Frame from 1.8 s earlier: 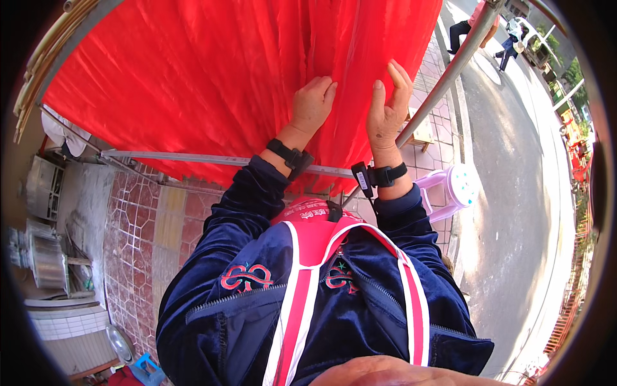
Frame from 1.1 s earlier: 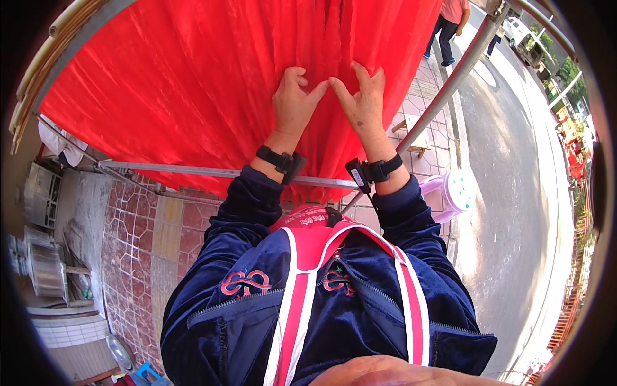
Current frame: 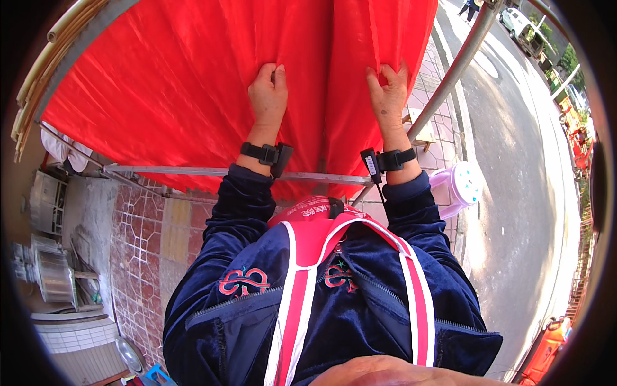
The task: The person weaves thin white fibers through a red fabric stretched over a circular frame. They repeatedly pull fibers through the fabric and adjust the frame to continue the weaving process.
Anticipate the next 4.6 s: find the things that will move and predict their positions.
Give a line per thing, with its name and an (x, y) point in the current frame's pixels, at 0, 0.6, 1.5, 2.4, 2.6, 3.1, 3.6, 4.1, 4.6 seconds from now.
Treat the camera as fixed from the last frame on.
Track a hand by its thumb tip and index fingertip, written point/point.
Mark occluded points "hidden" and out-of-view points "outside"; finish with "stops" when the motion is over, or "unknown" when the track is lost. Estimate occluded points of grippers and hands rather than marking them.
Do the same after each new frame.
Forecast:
red fabric with white threads: (251, 92) (249, 94) (244, 106) (243, 93) (243, 91) (243, 88) (242, 88) (239, 85) (222, 80)
left hand: (280, 67)/(278, 71) (339, 89)/(313, 79) (299, 91)/(291, 93) (322, 106)/(317, 105) (328, 108)/(324, 105) (312, 80)/(311, 77) (297, 79)/(297, 76) (292, 81)/(291, 78) (313, 33)/(297, 34)
right hand: (369, 69)/(376, 65) (357, 80)/(362, 75) (371, 83)/(373, 83) (331, 89)/(341, 68) (326, 81)/(334, 67) (340, 74)/(338, 80) (358, 73)/(354, 77) (362, 70)/(359, 73) (323, 27)/(338, 31)

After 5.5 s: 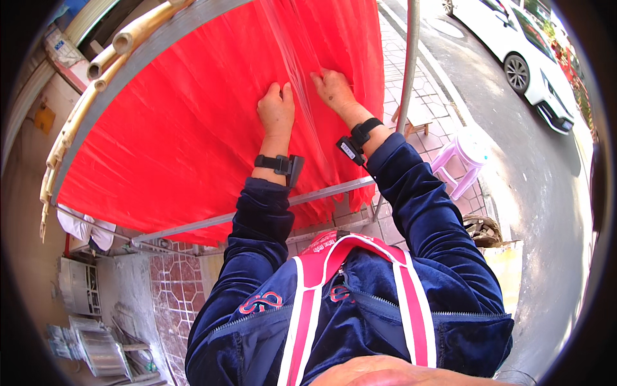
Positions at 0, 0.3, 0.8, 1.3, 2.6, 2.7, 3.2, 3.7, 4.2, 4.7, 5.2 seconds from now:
red fabric with white threads: (231, 125) (231, 131) (229, 129) (232, 131) (233, 139) (232, 139) (232, 139) (229, 149) stops
left hand: (288, 84)/(281, 94) (273, 87)/(268, 96) (284, 99)/(278, 107) (297, 127)/(291, 133) (284, 139)/(283, 147) (282, 141)/(281, 149) (284, 149)/(284, 155) (297, 157)/(297, 159) (298, 158)/(298, 158) (296, 162)/(295, 162) (273, 157)/(273, 160)
right hand: (309, 73)/(317, 74) (334, 65)/(337, 66) (328, 88)/(333, 87) (326, 111)/(329, 111) (355, 118)/(357, 118) (357, 118)/(359, 117) (355, 124)/(357, 125) (328, 163)/(336, 165) (322, 155)/(335, 155) (321, 154)/(326, 156) (360, 144)/(360, 145)

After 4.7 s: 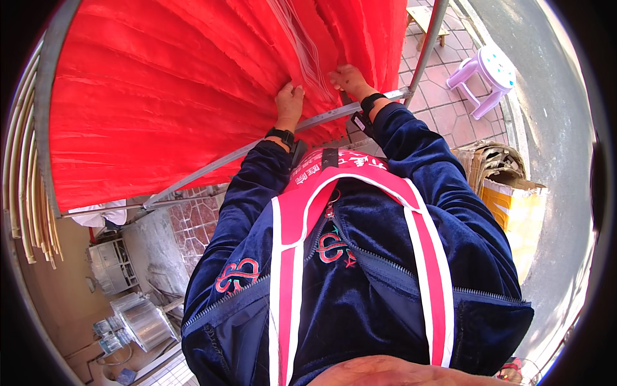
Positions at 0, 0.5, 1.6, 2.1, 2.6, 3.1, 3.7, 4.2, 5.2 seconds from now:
red fabric with white threads: (217, 89) (216, 91) (188, 74) (188, 76) (193, 75) (179, 77) (174, 72) (172, 72) (201, 75)
left hand: (299, 87)/(299, 87) (270, 85)/(271, 88) (247, 35)/(246, 30) outside/(242, 0) (216, 5)/(214, 13) outside outside outside (225, 24)/(224, 38)
right hand: (329, 74)/(335, 75) (375, 59)/(374, 61) (289, 19)/(284, 10) (268, 2)/outside outside outside outside outside outside

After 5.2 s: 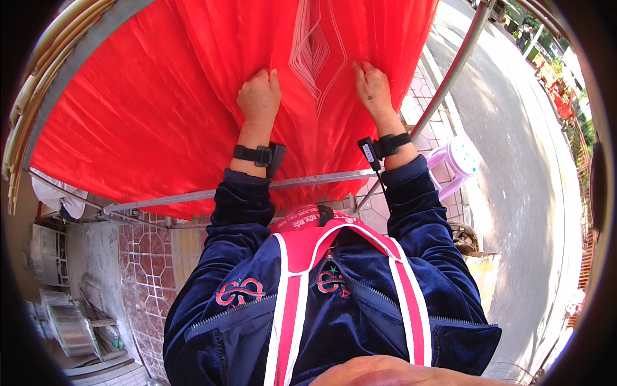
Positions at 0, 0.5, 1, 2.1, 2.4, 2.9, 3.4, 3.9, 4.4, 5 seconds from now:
red fabric with white threads: (236, 104) (230, 114) (228, 116) (228, 128) (228, 131) (228, 119) (226, 124) (229, 131) (232, 139) (223, 139)
left hand: (275, 71)/(266, 81) (289, 92)/(279, 98) (296, 117)/(287, 120) (281, 127)/(273, 131) (307, 145)/(291, 145) (311, 149)/(301, 153) (278, 148)/(273, 153) (255, 146)/(251, 151) (246, 145)/(241, 149) (271, 150)/(265, 152)
right hand: (355, 64)/(358, 70) (336, 80)/(343, 85) (329, 113)/(332, 116) (346, 122)/(351, 127) (334, 135)/(341, 139) (317, 147)/(330, 150) (346, 138)/(347, 138) (364, 138)/(367, 140) (378, 131)/(381, 135) (346, 142)/(347, 142)

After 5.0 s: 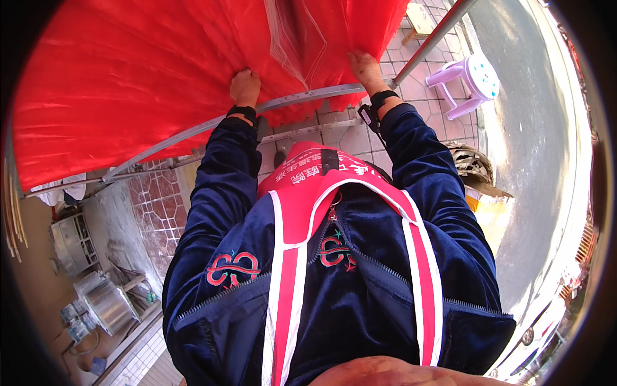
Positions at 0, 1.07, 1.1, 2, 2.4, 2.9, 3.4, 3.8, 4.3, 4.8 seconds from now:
red fabric with white threads: (198, 72) (219, 76) (220, 76) (248, 76) (251, 76) (251, 73) (195, 27) (195, 27) (195, 27) (196, 16)
left hand: (256, 71)/(251, 75) (277, 74)/(274, 73) (278, 81)/(275, 80) (300, 93)/(295, 96) (273, 99)/(271, 106) (263, 110)/(262, 114) (293, 131)/(292, 135) (294, 114)/(295, 116) (248, 35)/(245, 31) outside
right hand: (349, 53)/(351, 53) (318, 91)/(325, 92) (317, 91)/(323, 93) (334, 93)/(335, 92) (367, 87)/(369, 84) (376, 98)/(374, 97) (351, 119)/(348, 118) (344, 102)/(340, 97) (301, 53)/(298, 41) outside

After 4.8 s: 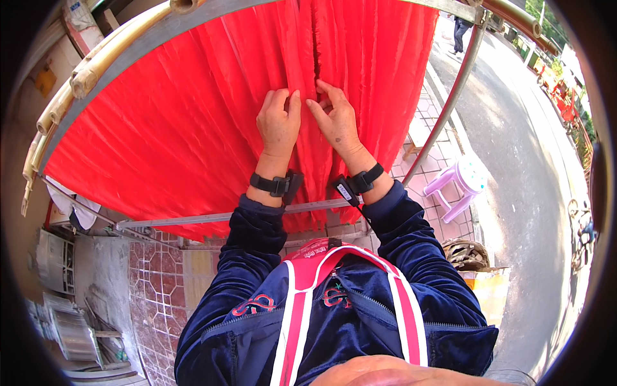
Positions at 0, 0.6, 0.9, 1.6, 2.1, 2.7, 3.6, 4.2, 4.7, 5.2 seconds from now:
red fabric with white threads: (251, 116) (250, 112) (249, 116) (245, 130) (243, 137) (242, 143) (236, 148) (232, 155) (226, 151) (225, 148)
left hand: (297, 94)/(289, 95) (268, 87)/(255, 101) (262, 90)/(255, 96) (296, 127)/(283, 118) (307, 135)/(297, 139) (272, 133)/(265, 138) (293, 167)/(284, 171) (271, 164)/(263, 172) (292, 179)/(283, 184) (326, 196)/(315, 189)
right hand: (311, 103)/(320, 83) (338, 75)/(338, 78) (363, 76)/(362, 75) (324, 120)/(325, 122) (332, 126)/(332, 126) (364, 117)/(363, 116) (340, 154)/(342, 153) (362, 161)/(361, 162) (333, 169)/(333, 169) (332, 175)/(335, 170)

